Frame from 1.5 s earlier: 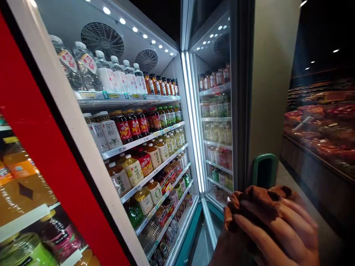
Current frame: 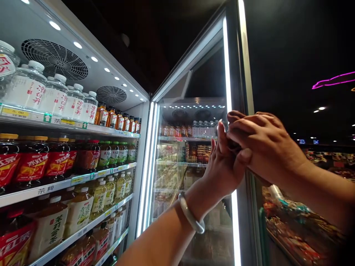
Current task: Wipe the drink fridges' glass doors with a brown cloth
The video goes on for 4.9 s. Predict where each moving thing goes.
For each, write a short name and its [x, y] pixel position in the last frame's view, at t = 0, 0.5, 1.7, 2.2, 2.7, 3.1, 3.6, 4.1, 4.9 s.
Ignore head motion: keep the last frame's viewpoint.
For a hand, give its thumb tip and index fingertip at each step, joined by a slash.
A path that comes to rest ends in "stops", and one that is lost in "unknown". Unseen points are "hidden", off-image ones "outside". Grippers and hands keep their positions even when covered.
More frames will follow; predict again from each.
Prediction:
brown cloth: [240, 123] [237, 105] [197, 119] [185, 124] [177, 126] [173, 132] [170, 135] [167, 142] [165, 146]
glass fridge door with green handle: [194, 170] [192, 160] [191, 169] [187, 167] [178, 166] stops
left hand: [247, 159]/[225, 128] [243, 127]/[230, 105] [192, 122]/[194, 112] [183, 130]/[186, 121] [173, 140]/[177, 130] [170, 144]/[172, 135] [166, 147]/[169, 139] [165, 153]/[166, 145] [167, 153]/[167, 145]
right hand: [232, 150]/[225, 141] [234, 123]/[233, 122] [194, 126]/[196, 122] [182, 131]/[185, 128] [174, 134]/[177, 131] [171, 139]/[172, 136] [168, 144]/[168, 140] [165, 151]/[164, 146] [163, 152]/[163, 149]

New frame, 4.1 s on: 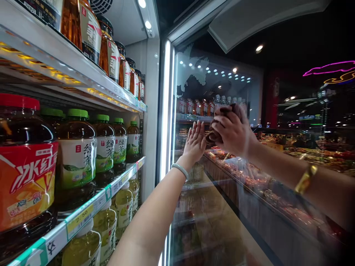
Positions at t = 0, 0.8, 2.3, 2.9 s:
brown cloth: [223, 118] [208, 127] [232, 168] [260, 172]
glass fridge door with green handle: [250, 163] [240, 162] [264, 164] [278, 165]
left hand: [206, 137]/[204, 124] [203, 139]/[203, 125] [212, 173]/[206, 157] [227, 181]/[220, 163]
right hand: [215, 135]/[212, 125] [205, 136]/[201, 131] [226, 179]/[221, 173] [249, 186]/[242, 177]

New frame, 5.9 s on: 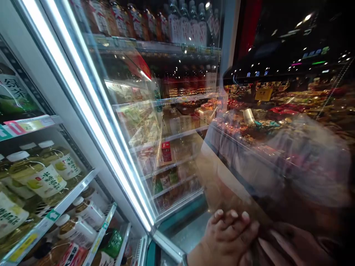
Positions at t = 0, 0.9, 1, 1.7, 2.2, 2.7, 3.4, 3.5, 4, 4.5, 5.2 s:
brown cloth: hidden hidden hidden [279, 215] [218, 184] [184, 173] [160, 143] [158, 148] [140, 151] [125, 146] [146, 168]
glass fridge door with green handle: [216, 118] [250, 151] [247, 167] [230, 197] [208, 185] [201, 183] [200, 160] [199, 159] [198, 152] [196, 146] [199, 152]
left hand: [253, 251]/[257, 226] [273, 253]/[296, 208] [265, 251]/[285, 211] [214, 204]/[221, 174] [183, 182]/[184, 160] [162, 174]/[168, 150] [144, 148]/[144, 128] [144, 148]/[144, 128] [132, 141]/[130, 123] [120, 138]/[126, 123] [141, 170]/[142, 155]

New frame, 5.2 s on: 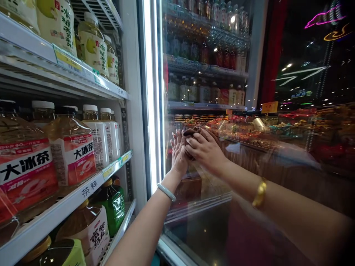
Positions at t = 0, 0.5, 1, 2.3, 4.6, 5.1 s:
brown cloth: [194, 137] [243, 143] [287, 158] outside hidden [303, 233]
glass fridge door with green handle: [247, 118] [264, 115] [288, 116] [312, 137] [269, 165] [258, 163]
left hand: [183, 146]/[184, 133] [218, 156]/[218, 138] [246, 166]/[244, 145] outside [270, 243]/[273, 218] [246, 233]/[250, 212]
right hand: [192, 149]/[189, 146] [230, 153]/[224, 148] [272, 169]/[266, 161] outside unknown

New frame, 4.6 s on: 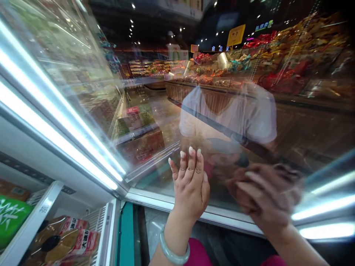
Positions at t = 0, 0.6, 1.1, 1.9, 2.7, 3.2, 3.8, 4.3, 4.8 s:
brown cloth: hidden [228, 157] [209, 144] [168, 163] [138, 168] [147, 181] [169, 189] [205, 197] [240, 209]
glass fridge door with green handle: [208, 89] [194, 88] [180, 95] [168, 100] [171, 104] [180, 104] [186, 107] [198, 110] [204, 107]
left hand: [200, 173]/[201, 153] [179, 172]/[179, 153] [170, 169]/[165, 154] [138, 171]/[131, 154] [125, 173]/[124, 156] [140, 186]/[136, 171] [163, 192]/[155, 178] [189, 199]/[188, 186] [217, 206]/[224, 193]

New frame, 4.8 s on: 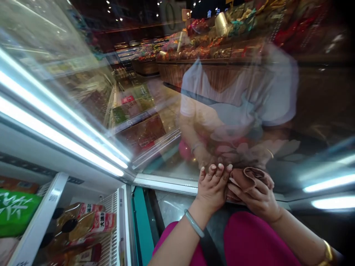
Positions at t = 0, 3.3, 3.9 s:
brown cloth: [247, 180] outside hidden
glass fridge door with green handle: [202, 78] outside hidden
right hand: [241, 190]/[229, 188] [283, 110]/[262, 103] unknown

